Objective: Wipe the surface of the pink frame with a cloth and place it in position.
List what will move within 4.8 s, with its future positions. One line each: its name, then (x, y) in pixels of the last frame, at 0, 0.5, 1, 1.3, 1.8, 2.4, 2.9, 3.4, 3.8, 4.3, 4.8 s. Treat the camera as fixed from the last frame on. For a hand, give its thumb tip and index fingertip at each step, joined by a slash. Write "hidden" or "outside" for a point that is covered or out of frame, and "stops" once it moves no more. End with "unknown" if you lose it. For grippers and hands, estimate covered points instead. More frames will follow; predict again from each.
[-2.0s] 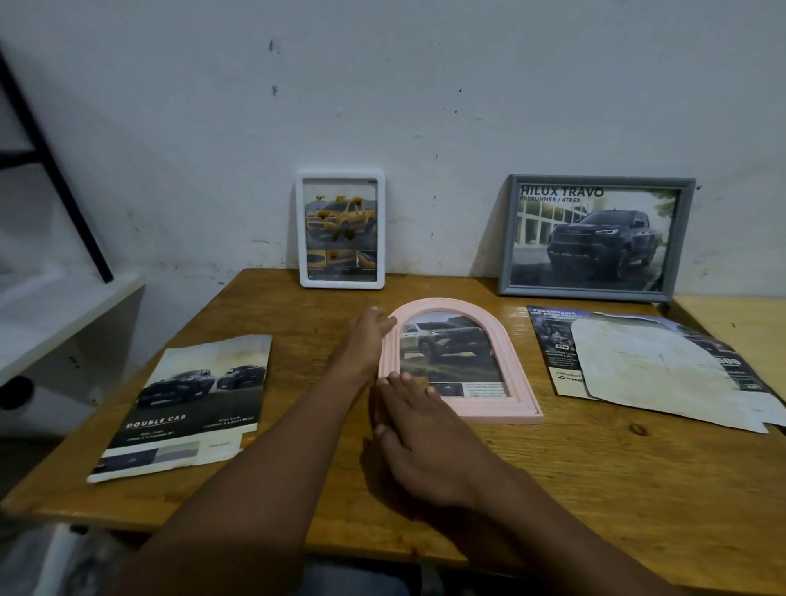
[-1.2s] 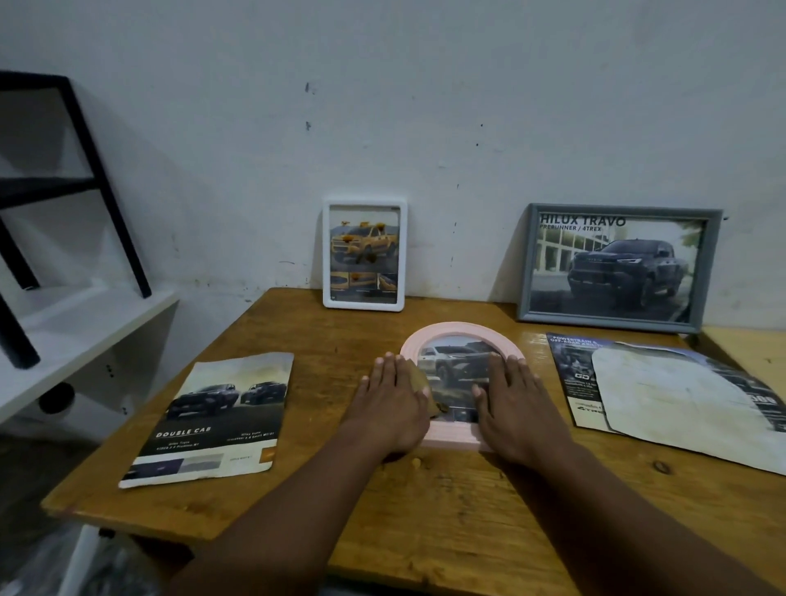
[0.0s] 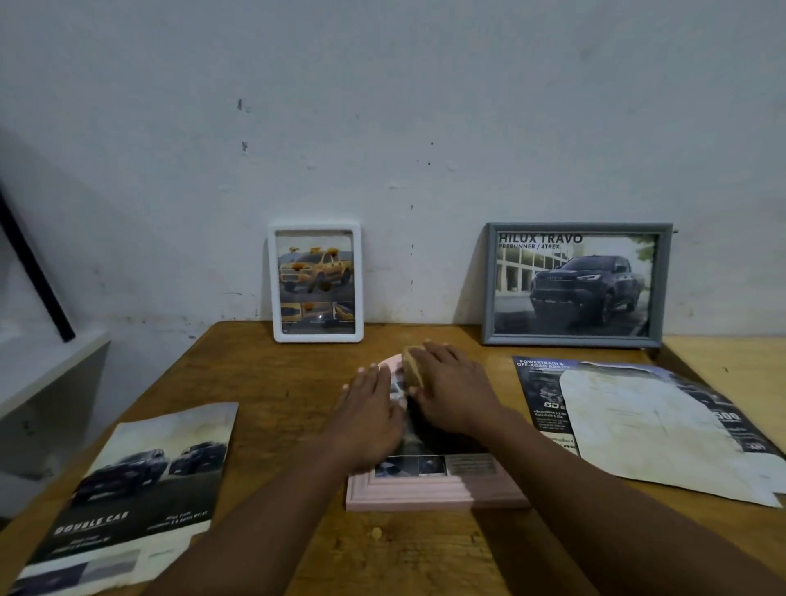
pink arched picture frame: (432, 426) (432, 426) (432, 426) (435, 426) (436, 420) (421, 354) (429, 328) (421, 286) stops
brown cloth: (414, 367) (482, 363) (545, 483) (561, 507) stops
left hand: (403, 399)/(388, 360) (403, 404)/(377, 366) (385, 435)/(366, 389) (380, 449)/(369, 394) (383, 433)/(366, 397) (367, 379)/(343, 308) (382, 349)/(359, 281) (384, 303)/(365, 246) (389, 308)/(375, 259) (385, 313)/(372, 253) (326, 306)/(314, 243)
right hand: (411, 390)/(412, 348) (483, 347)/(483, 341) (546, 517)/(544, 503) (497, 439)/(506, 423) (479, 418)/(501, 400) (471, 366)/(493, 314) (470, 349)/(496, 286) (457, 303)/(475, 247) (462, 302)/(475, 259) (452, 287)/(455, 256) (383, 283)/(381, 248)

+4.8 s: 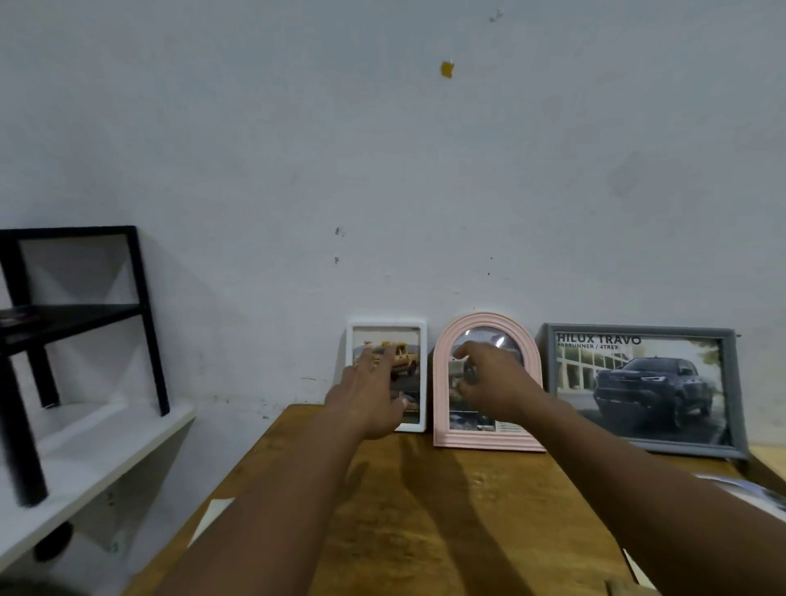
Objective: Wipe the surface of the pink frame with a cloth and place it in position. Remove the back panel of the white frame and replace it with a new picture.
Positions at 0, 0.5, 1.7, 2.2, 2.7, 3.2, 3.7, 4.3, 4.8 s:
white picture frame: (388, 375) (386, 373) (456, 435) (572, 532) (513, 551) (501, 574) (500, 573) (463, 549) (472, 544)
brown back panel with stand: hidden hidden hidden hidden (509, 545) (499, 570) (499, 571) (461, 529) (461, 507)
orange truck print with "Safety" reverse: (391, 369) (385, 373) (456, 436) (574, 530) hidden hidden hidden hidden hidden
left hand: (404, 399)/(394, 342) (368, 396)/(337, 353) (421, 428)/(397, 391) (513, 493)/(513, 504) (464, 436)/(474, 451) (469, 503)/(442, 468) (472, 504)/(435, 464) (458, 492)/(395, 433) (464, 482)/(418, 428)
right hand: (456, 380)/(453, 348) (411, 366)/(414, 330) (494, 414)/(486, 383) (566, 440)/(553, 417) (513, 483)/(514, 476) (507, 515)/(520, 489) (490, 470)/(519, 463) (479, 448)/(486, 433) (488, 464)/(491, 434)

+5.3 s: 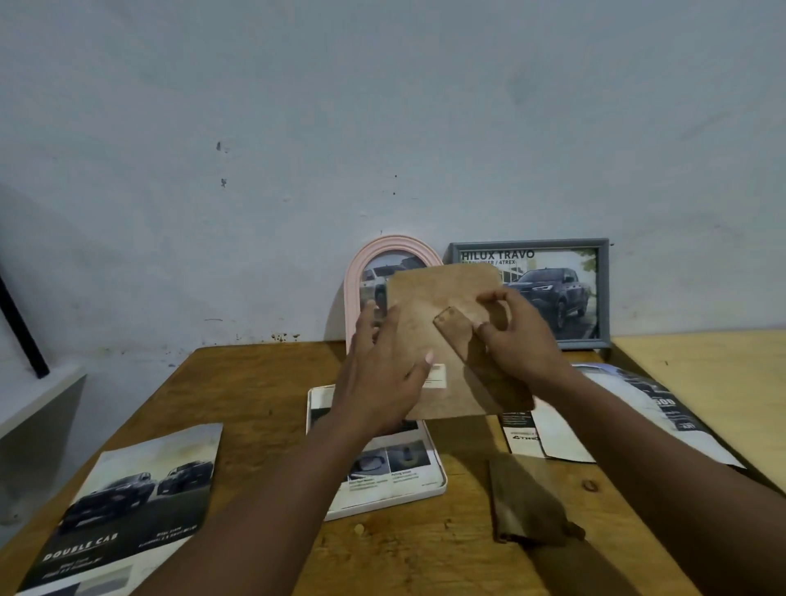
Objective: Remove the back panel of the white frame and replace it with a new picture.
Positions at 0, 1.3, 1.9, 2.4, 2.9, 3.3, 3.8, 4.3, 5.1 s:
brown back panel with stand: (452, 342) (478, 413) stops
orange truck print with "Safety" reverse: (381, 455) (381, 455) (381, 455) (381, 455) (368, 439) (365, 437) (376, 399) (577, 393) (610, 409)
left hand: (431, 351)/(394, 298) (441, 430)/(432, 404) (233, 456)/(222, 430) (341, 441)/(330, 409) (341, 441)/(327, 408) (342, 440)/(324, 403) (362, 406)/(340, 351) (524, 380)/(521, 358) (588, 410)/(573, 404)
right hand: (479, 320)/(479, 292) (444, 393)/(437, 380) (266, 433)/(273, 408) (376, 412)/(387, 381) (396, 391)/(396, 370) (383, 370)/(385, 342) (407, 320)/(415, 297) (580, 328)/(581, 311) (598, 391)/(590, 378)

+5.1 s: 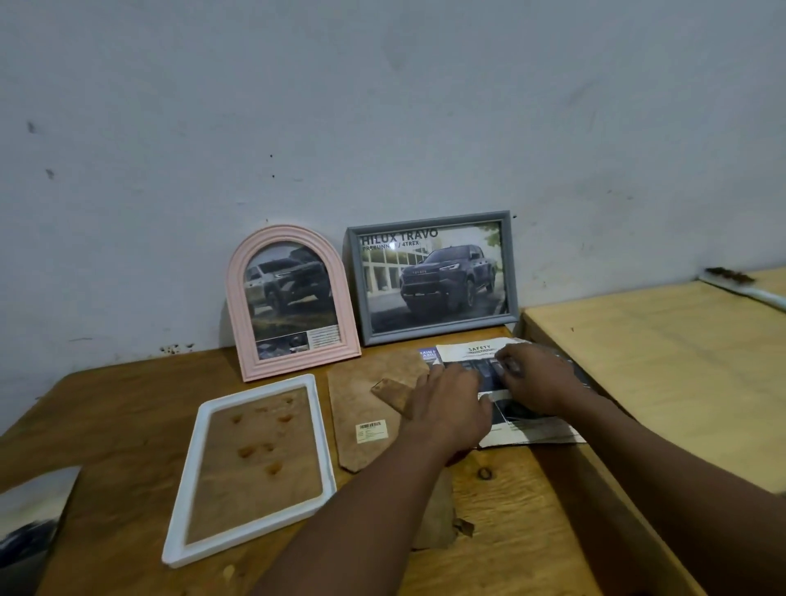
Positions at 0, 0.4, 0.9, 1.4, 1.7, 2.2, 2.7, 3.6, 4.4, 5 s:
brown back panel with stand: (382, 406) (382, 406) (382, 406) (382, 406) (382, 406) (382, 406) (382, 406) (309, 417) (254, 455) (256, 458)
"Double Cab" truck print: (27, 535) (27, 535) (34, 560) (70, 527) (143, 454) (279, 444) (275, 449) (269, 453) hidden hidden
left hand: (487, 393)/(477, 386) (331, 399)/(324, 366) outside outside (48, 484)/(41, 457) (226, 452)/(227, 440) (231, 451)/(224, 425) (236, 437)/(230, 415) (216, 439)/(214, 406) (223, 426)/(221, 412)
right hand: (500, 370)/(494, 358) (360, 368)/(353, 349) (25, 532)/(43, 488) (35, 504)/(47, 453) (121, 419)/(121, 372) (285, 419)/(290, 392) (284, 417)/(291, 397) (322, 395)/(332, 391) (281, 406)/(300, 388) (274, 407)/(297, 390)

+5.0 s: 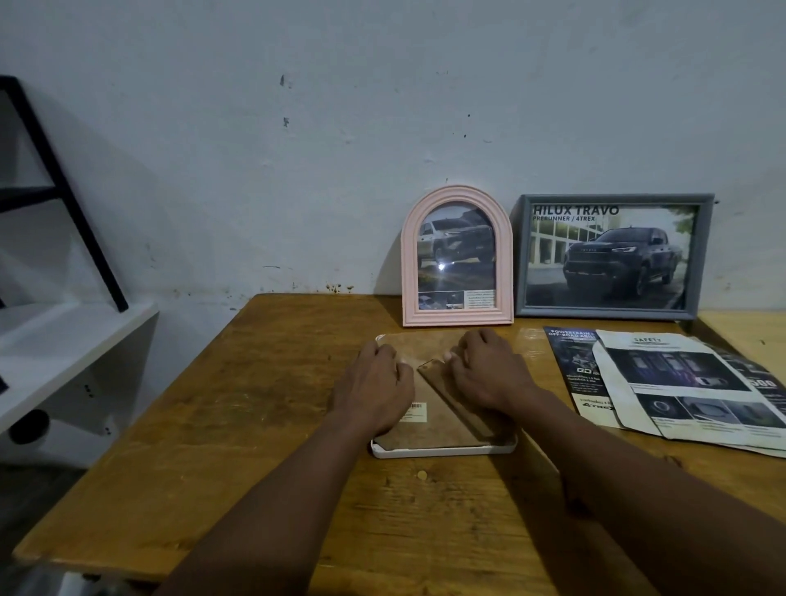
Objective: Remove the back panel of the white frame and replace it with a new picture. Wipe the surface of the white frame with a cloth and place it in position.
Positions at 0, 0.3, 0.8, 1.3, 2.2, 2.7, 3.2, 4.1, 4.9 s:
brown cloth: (586, 472) (586, 472) (586, 472) (586, 472) (586, 472) (586, 472) (583, 468) (578, 461) (482, 349)
white picture frame: (440, 396) (440, 396) (440, 396) (440, 396) (514, 364) (428, 372) (452, 399) stops
brown back panel with stand: (440, 391) (443, 396) (441, 396) (445, 394) (499, 365) hidden hidden hidden hidden
"Double Cab" truck print: hidden hidden hidden hidden hidden (430, 367) (453, 400) stops
left hand: (404, 358)/(394, 347) (419, 366)/(408, 339) (420, 361)/(410, 340) (418, 368)/(410, 343) (496, 287)/(474, 284) (425, 286)/(411, 262) (435, 377)/(410, 346) (533, 431)/(520, 378) (402, 357)/(388, 328)
right hand: (447, 352)/(460, 342) (444, 357)/(453, 342) (441, 351)/(451, 344) (452, 343)/(460, 334) (546, 273)/(532, 272) (453, 300)/(447, 292) (481, 377)/(489, 352) (562, 475)/(565, 421) (482, 327)/(469, 326)

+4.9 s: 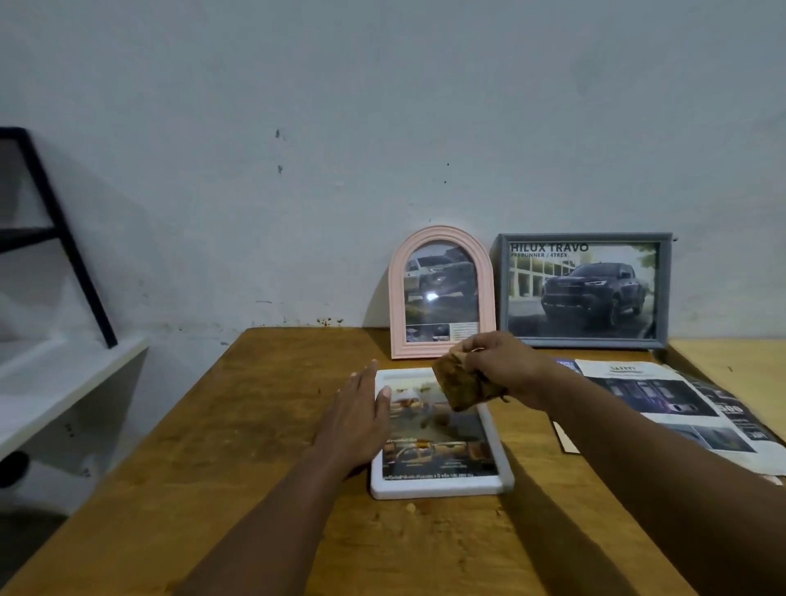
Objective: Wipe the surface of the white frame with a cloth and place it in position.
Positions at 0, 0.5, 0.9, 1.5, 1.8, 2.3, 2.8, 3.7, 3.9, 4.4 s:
brown cloth: (464, 380) (395, 404) (431, 394) (397, 417) (429, 402) (435, 412) (441, 423) (453, 459) (464, 456) (449, 366)
left hand: (389, 389)/(375, 360) (384, 393)/(369, 350) (393, 398)/(379, 364) (382, 383)/(372, 361) (387, 394)/(378, 372) (385, 394)/(379, 374) (384, 394)/(375, 375) (385, 395)/(377, 377) (386, 396)/(378, 377) (397, 399)/(383, 371)
right hand: (463, 359)/(451, 359) (397, 401)/(382, 391) (435, 401)/(423, 387) (398, 424)/(385, 416) (445, 413)/(422, 401) (408, 411)/(413, 400) (466, 431)/(435, 426) (480, 463)/(455, 471) (490, 466)/(468, 474) (455, 357)/(443, 357)

